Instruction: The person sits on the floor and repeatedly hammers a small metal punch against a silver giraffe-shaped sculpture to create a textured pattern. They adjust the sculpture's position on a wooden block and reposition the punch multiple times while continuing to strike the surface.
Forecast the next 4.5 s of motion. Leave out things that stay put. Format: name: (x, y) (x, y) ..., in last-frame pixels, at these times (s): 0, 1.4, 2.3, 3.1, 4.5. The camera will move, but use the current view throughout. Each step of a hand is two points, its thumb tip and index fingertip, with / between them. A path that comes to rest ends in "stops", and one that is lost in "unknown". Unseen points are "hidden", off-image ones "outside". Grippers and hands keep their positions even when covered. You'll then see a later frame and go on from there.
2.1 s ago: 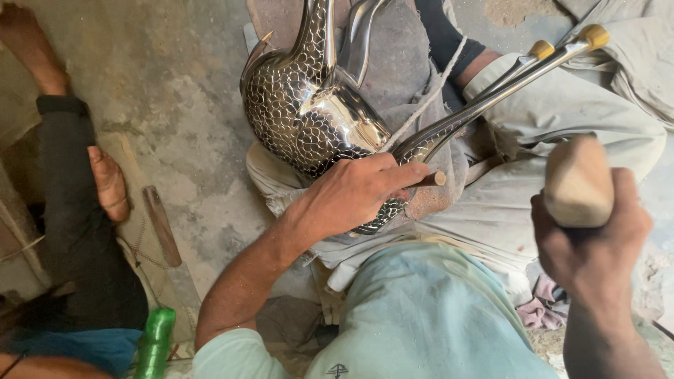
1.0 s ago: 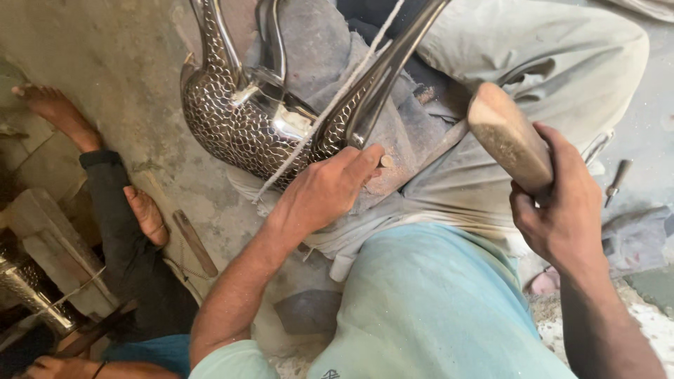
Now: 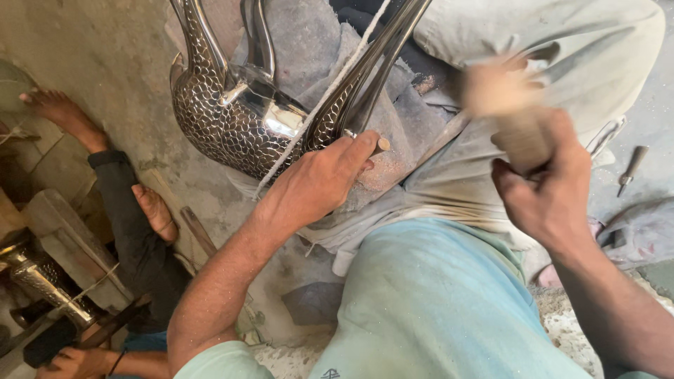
wooden mallet stick: (516, 124) (496, 133) (491, 160) (496, 145) (469, 144)
small metal punch: (376, 143) (381, 143) (374, 146) (357, 167) (359, 162)
left hand: (362, 166)/(372, 136) (359, 163)/(372, 131) (361, 168)/(365, 137) (354, 184)/(354, 152) (351, 181)/(359, 150)
right hand: (507, 161)/(518, 116) (507, 168)/(512, 123) (517, 185)/(509, 143) (523, 161)/(524, 135) (485, 169)/(490, 134)

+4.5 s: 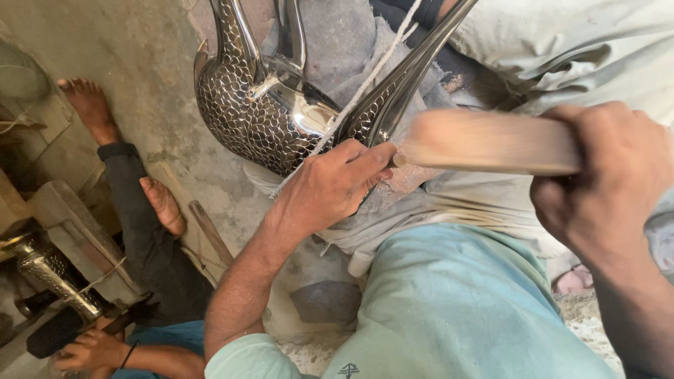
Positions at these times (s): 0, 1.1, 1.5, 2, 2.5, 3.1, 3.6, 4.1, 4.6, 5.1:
wooden mallet stick: (516, 143) (525, 161) (622, 133) (570, 48) outside outside outside outside (395, 21) (405, 62)
small metal punch: (394, 159) (363, 159) (289, 124) (332, 80) (332, 83) (335, 84) (337, 84) (340, 87) (341, 92) (341, 94)
silver giraffe sculpture: (280, 118) (274, 118) (256, 117) (264, 118) (261, 116) (259, 115) stops
left hand: (384, 179)/(395, 147) (366, 175)/(361, 153) (316, 139)/(292, 115) (353, 112)/(336, 87) (353, 114)/(331, 96) (353, 116)/(333, 92) (354, 118)/(336, 93) (353, 120)/(335, 98) (352, 122)/(337, 100) (352, 124)/(341, 98)
right hand: (532, 171)/(542, 133) (551, 185)/(544, 147) (571, 165)/(608, 150) (532, 143)/(557, 101) outside (451, 4)/outside (470, 25)/outside (469, 36)/outside (458, 49)/outside (460, 67)/outside

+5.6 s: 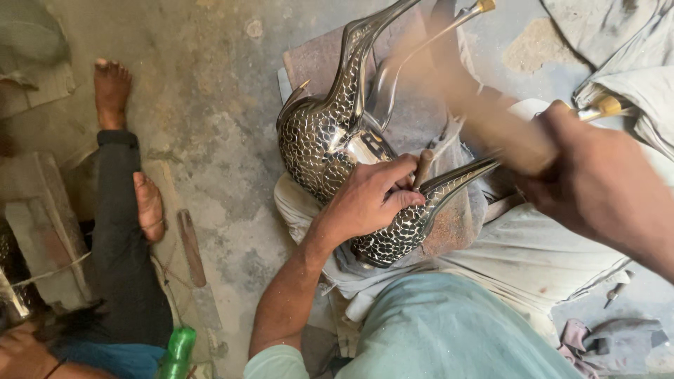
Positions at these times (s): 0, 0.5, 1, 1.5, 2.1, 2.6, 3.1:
wooden mallet stick: (490, 118) (545, 82) (476, 113) (462, 134) (503, 93) (522, 93) (571, 93)
right hand: (528, 166)/(541, 131) (509, 160)/(544, 129) (495, 174)/(529, 135) (498, 178)/(536, 145) (503, 180)/(531, 150) (498, 173)/(526, 142) (515, 169)/(546, 138)

